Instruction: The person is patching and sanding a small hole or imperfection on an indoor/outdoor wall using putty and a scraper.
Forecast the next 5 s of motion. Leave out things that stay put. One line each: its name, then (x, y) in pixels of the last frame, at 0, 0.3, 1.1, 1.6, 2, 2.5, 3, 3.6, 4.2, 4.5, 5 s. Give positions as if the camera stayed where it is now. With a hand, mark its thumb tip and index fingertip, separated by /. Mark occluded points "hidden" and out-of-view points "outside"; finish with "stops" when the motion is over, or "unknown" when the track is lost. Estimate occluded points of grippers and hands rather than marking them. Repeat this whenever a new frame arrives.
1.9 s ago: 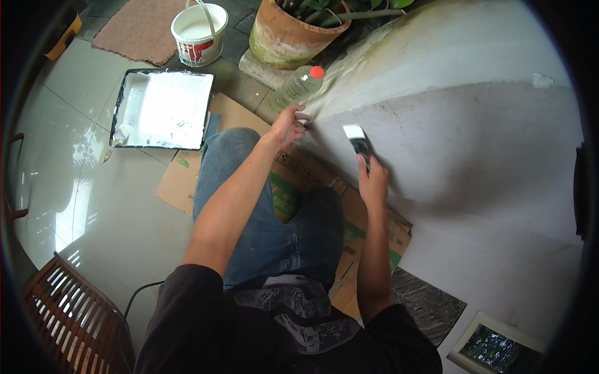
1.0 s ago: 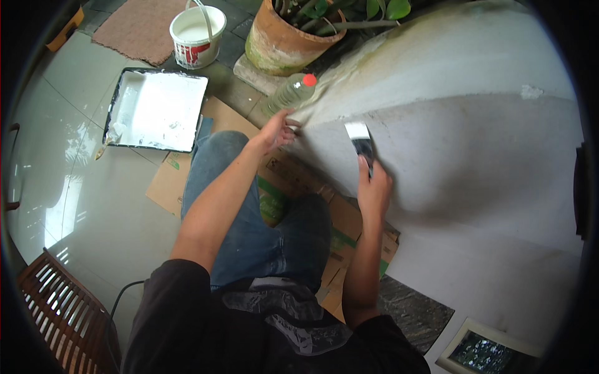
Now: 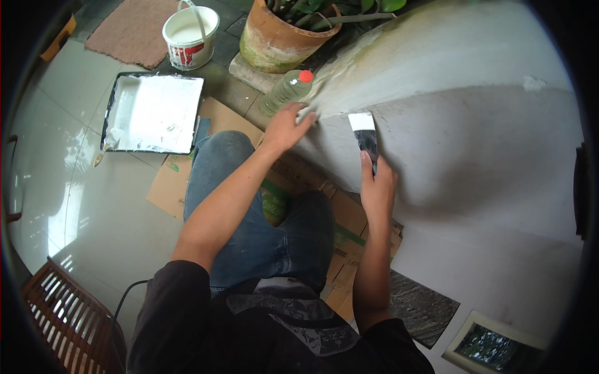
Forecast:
putty scraper with dark handle: (367, 141) (355, 169) (383, 171) (372, 154) (376, 164) (391, 177) (395, 177) (394, 182) (345, 166) (341, 164) (335, 163)
left hand: (316, 119)/(309, 109) (336, 127)/(347, 108) (334, 130)/(347, 118) (330, 130)/(349, 114) (331, 135)/(347, 118) (329, 131)/(344, 115) (323, 126)/(334, 114) (317, 124)/(326, 113) (342, 175)/(337, 173) (343, 168)/(337, 174) (341, 167)/(335, 171)
right hand: (367, 158)/(370, 165) (345, 183)/(343, 181) (383, 198)/(395, 161) (377, 187)/(375, 154) (376, 193)/(381, 161) (376, 201)/(382, 194) (389, 193)/(398, 187) (387, 192)/(397, 185) (333, 174)/(334, 172) (333, 172)/(333, 169) (325, 169)/(328, 164)

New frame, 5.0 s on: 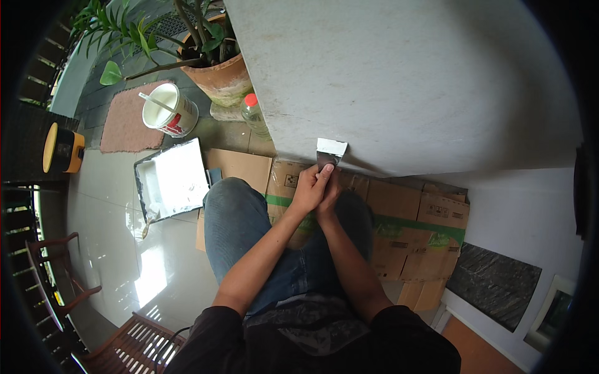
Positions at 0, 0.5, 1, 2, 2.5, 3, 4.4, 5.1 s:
putty scraper with dark handle: (327, 164) (323, 163) (324, 161) (338, 161) (344, 157) (344, 151) (346, 146) (403, 218)
left hand: (330, 167)/(332, 172) (324, 154)/(331, 166) (328, 151)/(336, 161) (337, 152)/(345, 167) (345, 148)/(352, 162) (348, 138)/(356, 154) (342, 139)/(352, 155) (343, 116)/(267, 64)
right hand: (319, 175)/(323, 168) (309, 179)/(313, 174) (313, 173)/(314, 171) (321, 173)/(320, 171) (331, 176)/(325, 175) (345, 167)/(338, 163) (345, 168)/(335, 165) (379, 230)/(385, 225)

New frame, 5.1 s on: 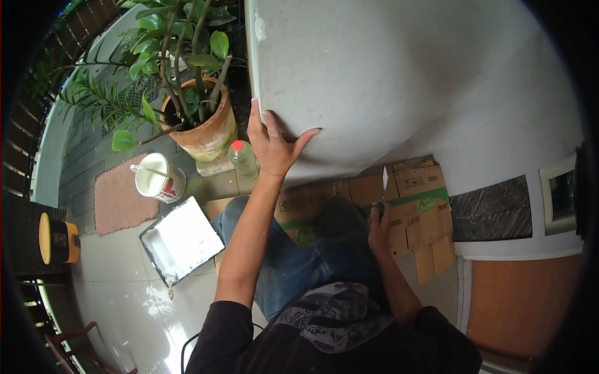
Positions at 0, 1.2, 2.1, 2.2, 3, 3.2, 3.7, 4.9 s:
putty scraper with dark handle: (384, 191) (308, 131) (301, 126) (302, 133) (370, 95) (381, 101) (440, 92) hidden
left hand: (314, 131)/(263, 110) (245, 104)/(233, 81) (234, 103)/(237, 112) (240, 105)/(240, 107) (251, 105)/(243, 87) (253, 100)/(232, 82) (300, 72)/(289, 32) (330, 85)/(280, 31)
right hand: (370, 208)/(373, 203) (307, 137)/(306, 159) (297, 131)/(294, 153) (299, 139)/(298, 161) (368, 99)/(360, 129) (381, 100)/(371, 128) (423, 120)/(445, 85) unknown

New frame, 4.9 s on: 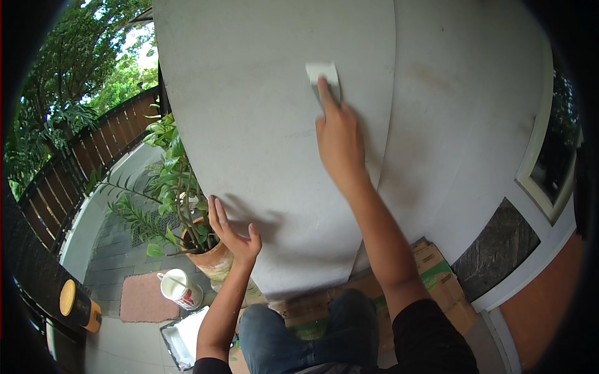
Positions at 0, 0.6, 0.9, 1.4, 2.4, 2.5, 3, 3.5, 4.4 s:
putty scraper with dark handle: (327, 95) (325, 60) (325, 52) (322, 90) (323, 35) outside (366, 91) (330, 275) (331, 265)
left hand: (251, 222)/(218, 201) (239, 224)/(211, 210) (226, 216)/(201, 202) (241, 213)/(217, 192) (248, 214)/(226, 189) (252, 213)/(227, 189) (289, 129)/(286, 93) (306, 111)/(303, 72) (238, 92)/(260, 56)
right hand: (327, 120)/(325, 82) (332, 78)/(327, 46) (332, 74)/(325, 42) (324, 109)/(323, 76) (328, 43)/(320, 15) outside (361, 108)/(367, 69) (325, 284)/(334, 266) (333, 273)/(333, 283)

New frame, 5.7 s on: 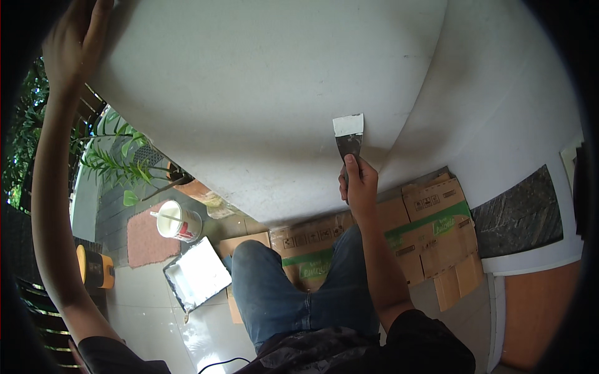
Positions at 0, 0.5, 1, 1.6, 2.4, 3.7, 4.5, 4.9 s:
putty scraper with dark handle: (350, 152) (317, 205) (324, 243) (310, 253) (310, 258) (306, 251) (311, 245) (322, 238)
right hand: (347, 153)/(343, 172) (324, 215)/(313, 240) (331, 256)/(316, 279) (313, 268)/(310, 269) (306, 267)/(314, 262) (315, 264)/(302, 279) (318, 261)/(318, 265) (323, 256)/(323, 240)

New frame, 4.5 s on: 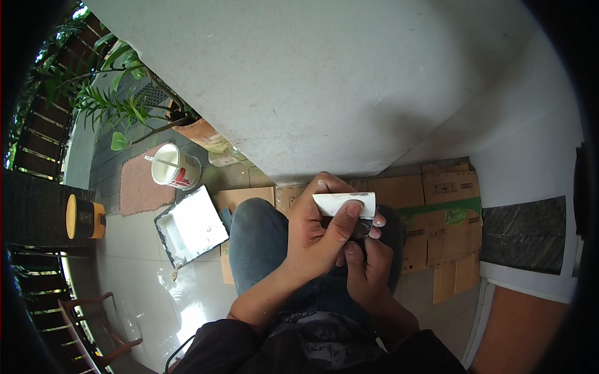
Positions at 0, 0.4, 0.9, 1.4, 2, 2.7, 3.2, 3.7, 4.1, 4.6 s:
putty scraper with dark handle: (350, 223) (360, 213) (369, 206) (351, 223) (324, 246) (330, 248) (331, 240) (342, 231) (342, 228) (332, 224)
left hand: (352, 201)/(356, 197) (360, 188)/(355, 193) (355, 182)/(357, 190) (327, 207)/(338, 207) (304, 229)/(307, 228) (312, 223)/(307, 225) (311, 216)/(308, 218) (324, 213)/(321, 218) (318, 207)/(318, 214) (320, 196)/(324, 193)
right hand: (350, 241)/(346, 245) (352, 234)/(354, 213) (366, 221)/(366, 222) (356, 236)/(361, 219) (335, 259)/(337, 250) (335, 259)/(333, 240) (340, 253)/(338, 234) (351, 243)/(354, 234) (353, 238)/(354, 232) (338, 251)/(335, 246)

